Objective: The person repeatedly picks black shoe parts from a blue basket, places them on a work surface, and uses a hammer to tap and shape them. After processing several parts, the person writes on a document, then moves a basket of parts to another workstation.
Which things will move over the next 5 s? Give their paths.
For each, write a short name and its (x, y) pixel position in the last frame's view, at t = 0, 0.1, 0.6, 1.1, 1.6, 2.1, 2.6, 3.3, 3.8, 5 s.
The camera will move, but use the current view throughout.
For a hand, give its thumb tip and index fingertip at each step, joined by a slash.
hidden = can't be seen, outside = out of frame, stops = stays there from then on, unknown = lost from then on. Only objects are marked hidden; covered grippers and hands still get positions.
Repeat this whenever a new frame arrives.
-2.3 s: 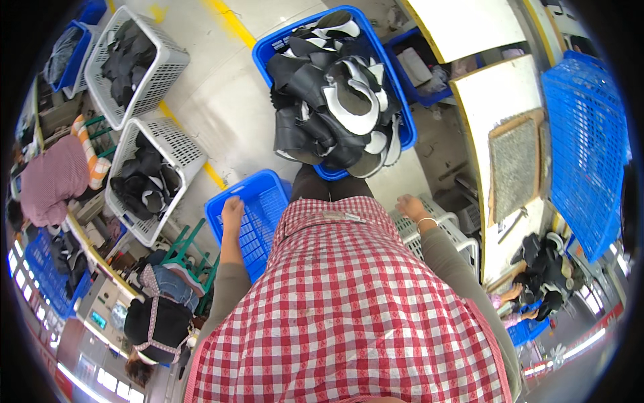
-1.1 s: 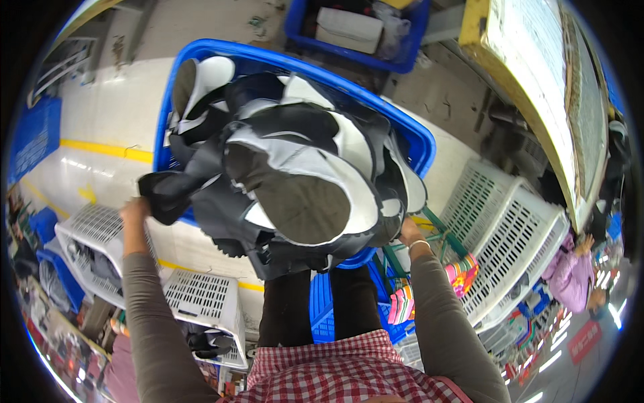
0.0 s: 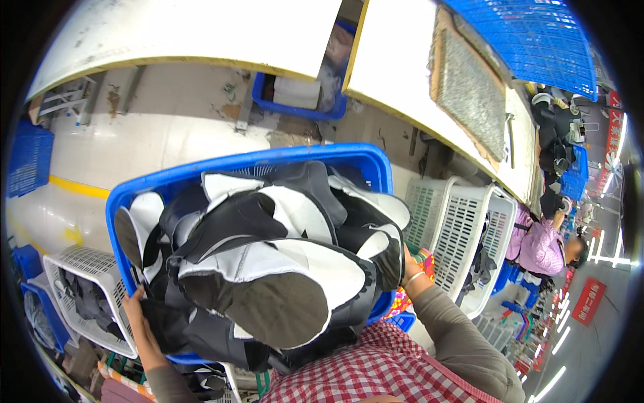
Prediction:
blue basket full of black shoe parts: (257, 257) (254, 273) (309, 341) (459, 322) (514, 235) (555, 138) (529, 73) (529, 81) (527, 80) (509, 70)
left hand: (140, 286)/(138, 287) (136, 312)/(134, 311) (83, 353)/(85, 352) (37, 274)/(35, 267) (240, 38)/(221, 28) unknown
right hand: (395, 236)/(378, 238) (405, 241)/(388, 244) (500, 279)/(491, 273) (527, 336)/(525, 327) (523, 293)/(522, 284) (572, 238)/(569, 225) (583, 153)/(575, 143) (569, 158)/(561, 151) (567, 166)/(564, 156) (564, 160)/(561, 152)

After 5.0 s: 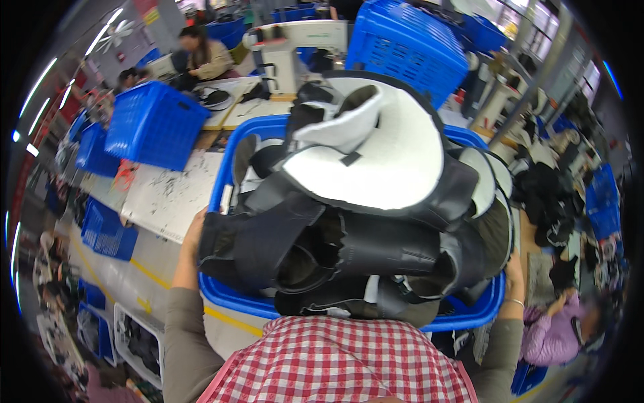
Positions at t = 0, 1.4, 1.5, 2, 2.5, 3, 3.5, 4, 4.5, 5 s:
blue basket full of black shoe parts: (354, 220) (385, 156) (383, 153) (385, 167) stops
left hand: (215, 211)/(221, 211) (245, 161)/(242, 146) (244, 153)/(245, 137) (292, 243)/(291, 235) (316, 244)/(314, 241) (320, 245)/(316, 242) (308, 275)/(305, 268) (226, 324)/(224, 314) (184, 324)/(180, 316) (204, 353)/(202, 348)
right hand: (501, 248)/(501, 238) (504, 202)/(509, 192) (506, 201)/(510, 192) (381, 302)/(382, 302) (385, 339)/(385, 337) (284, 380)/(282, 379) (282, 378)/(283, 377) (277, 388)/(276, 388) outside/(292, 400) outside

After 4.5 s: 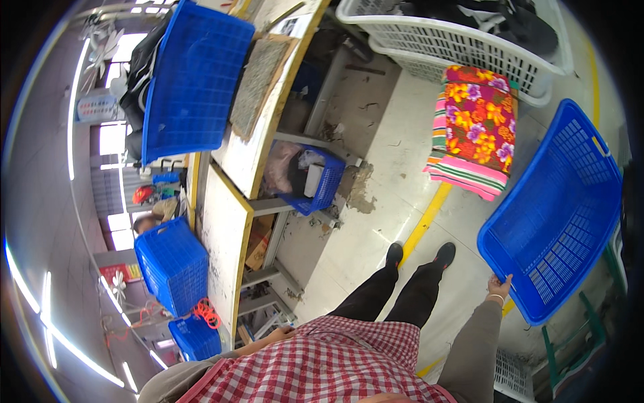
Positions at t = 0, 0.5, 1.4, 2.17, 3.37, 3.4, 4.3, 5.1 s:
empty blue plastic basket: (553, 212) (538, 244) (410, 306) (350, 284) (327, 280) stops
left hand: (297, 330)/(295, 329) (344, 336)/(343, 334) (374, 326)/(376, 326) (302, 325)/(304, 323) (458, 202)/(454, 194) (461, 192)/(455, 185) (378, 151)/(374, 147) (155, 60)/(147, 60)
right hand: (512, 270)/(506, 270) (525, 287)/(519, 290) (380, 341)/(375, 339) (442, 376)/(443, 374) (621, 264)/(617, 268) (621, 260)/(617, 264) (599, 151)/(598, 158) outside

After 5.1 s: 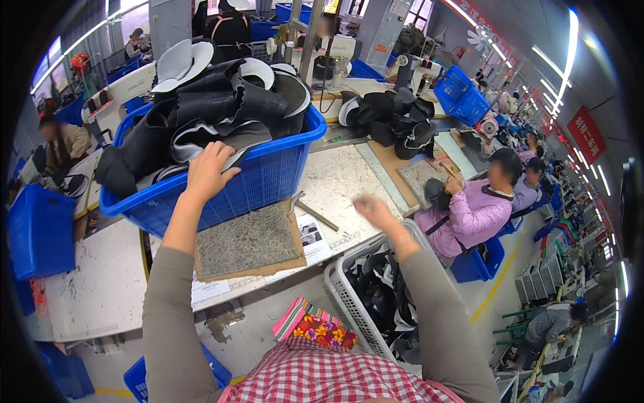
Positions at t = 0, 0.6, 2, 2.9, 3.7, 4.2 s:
thin hooked metal rod: hidden hidden (492, 80) (387, 7) (352, 70) (384, 62)
thin hooked metal rod: hidden hidden (369, 5) (204, 21) (133, 157) (111, 198)
left hand: (235, 170)/(231, 154) (229, 175)/(229, 157) (372, 26)/(366, 29) (198, 135)/(209, 150) (174, 282)/(187, 284) (171, 317)/(185, 324)
right hand: (355, 207)/(355, 203) (318, 77)/(319, 82) (448, 266)/(465, 237) (383, 140)/(392, 105) (367, 92)/(361, 92) (379, 117)/(373, 115)

